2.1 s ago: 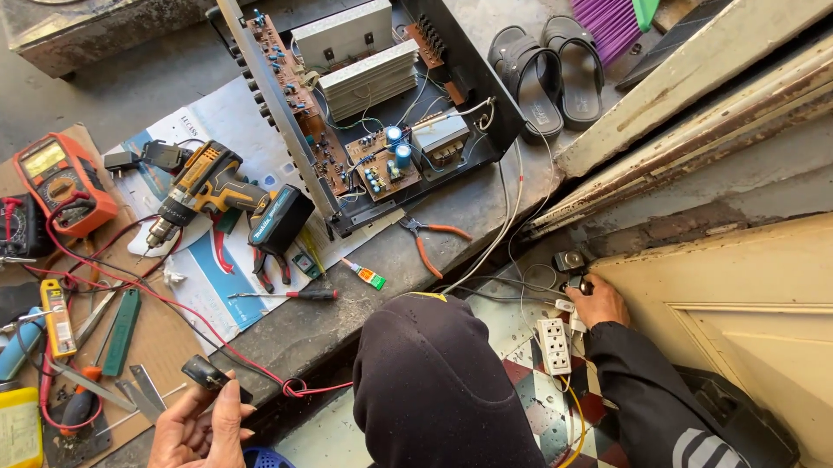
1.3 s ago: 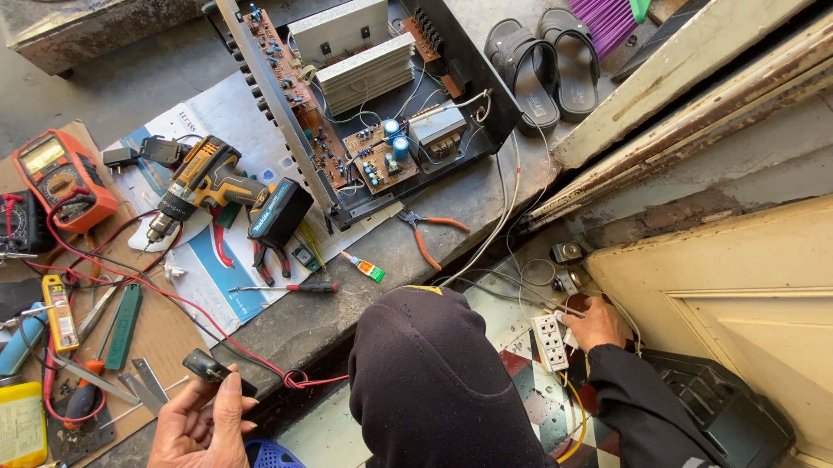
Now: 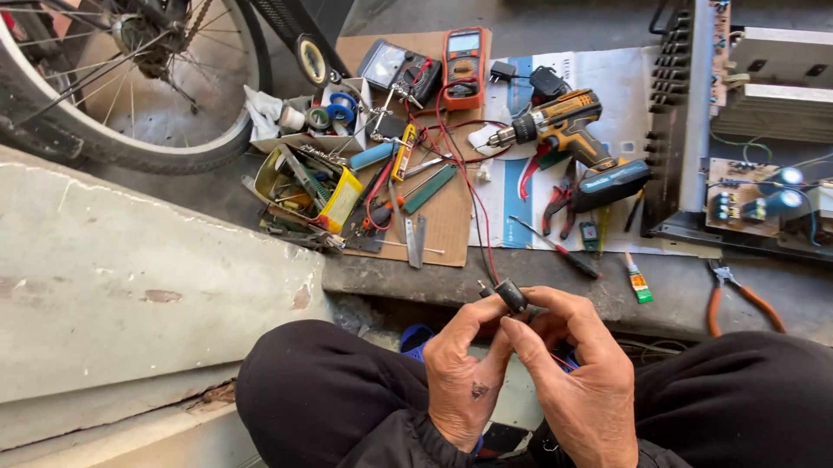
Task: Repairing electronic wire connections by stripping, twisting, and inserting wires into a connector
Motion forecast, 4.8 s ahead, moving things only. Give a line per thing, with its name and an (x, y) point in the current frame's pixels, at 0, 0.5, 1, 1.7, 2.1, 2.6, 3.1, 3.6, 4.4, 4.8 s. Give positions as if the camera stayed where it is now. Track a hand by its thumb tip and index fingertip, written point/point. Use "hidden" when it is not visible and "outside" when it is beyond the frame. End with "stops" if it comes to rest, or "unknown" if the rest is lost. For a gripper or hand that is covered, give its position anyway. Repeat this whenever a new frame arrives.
black U-shaped handle with screw: (510, 298) (511, 303) (520, 311) (526, 309) (525, 311) (524, 311) (517, 324) (521, 335) (523, 346) (518, 357)
left hand: (523, 328)/(511, 303) (475, 322)/(482, 295) (477, 330)/(491, 310) (484, 341)/(488, 323) (483, 339)/(488, 323) (486, 331)/(492, 321) (503, 346)/(506, 317) (500, 359)/(505, 318) (502, 364)/(504, 334) (504, 364)/(505, 334)
right hand: (509, 338)/(524, 299) (512, 340)/(524, 307) (507, 345)/(514, 319) (502, 358)/(510, 328) (504, 356)/(508, 327) (505, 356)/(506, 323) (513, 346)/(525, 310) (528, 362)/(522, 322) (528, 374)/(521, 332) (527, 372)/(516, 337)

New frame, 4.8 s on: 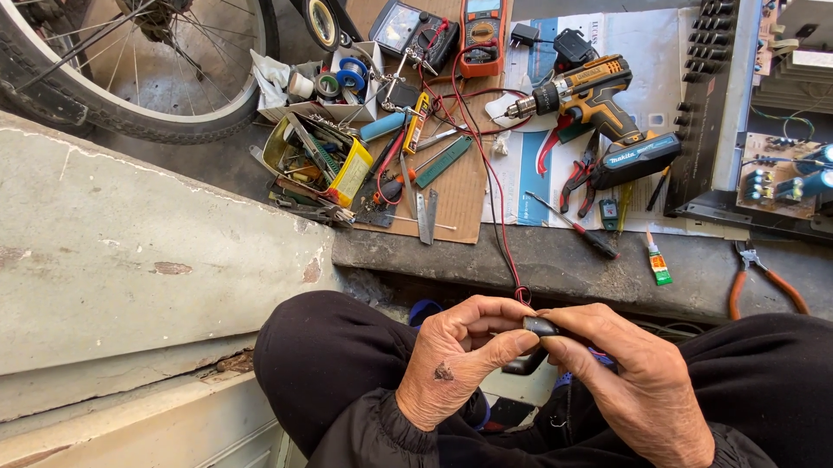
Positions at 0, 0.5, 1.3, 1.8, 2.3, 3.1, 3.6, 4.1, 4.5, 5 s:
black U-shaped handle with screw: (541, 341) (539, 368) (562, 371) (552, 389) (554, 396) (536, 359) (540, 340) (540, 344) (538, 343) (533, 338)
left hand: (526, 347)/(529, 316) (533, 347)/(534, 308) (522, 335)/(526, 312) (523, 344)/(528, 329) (525, 355)/(527, 332) (520, 360)/(523, 320) (520, 360)/(523, 331) (521, 367)/(525, 335) (521, 366)/(522, 334) (521, 369)/(524, 323)
right hand: (550, 356)/(540, 319) (577, 341)/(562, 329) (560, 323)/(543, 335) (554, 332)/(537, 351) (553, 336)/(536, 353) (552, 354)/(539, 323) (546, 369)/(540, 327) (546, 375)/(540, 333) (544, 374)/(541, 331) (538, 365)/(538, 325)

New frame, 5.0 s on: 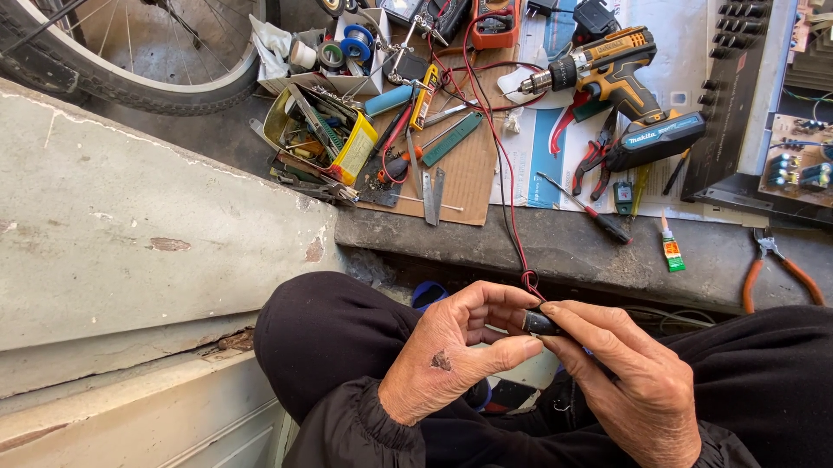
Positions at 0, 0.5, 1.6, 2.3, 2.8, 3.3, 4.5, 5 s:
black U-shaped handle with screw: (543, 324) (541, 318) (545, 324) (543, 330) (544, 334) (541, 334) (543, 369) (562, 385)
left hand: (530, 356)/(533, 308) (518, 334)/(526, 326) (527, 355)/(530, 315) (521, 351)/(525, 322) (523, 352)/(527, 324) (520, 353)/(524, 328) (518, 326)/(530, 294) (551, 333)/(551, 298)
right hand: (546, 352)/(548, 310) (543, 350)/(546, 317) (547, 352)/(549, 310) (548, 358)/(547, 313) (548, 361)/(545, 321) (547, 361)/(543, 318) (581, 316)/(567, 307) (571, 324)/(561, 320)

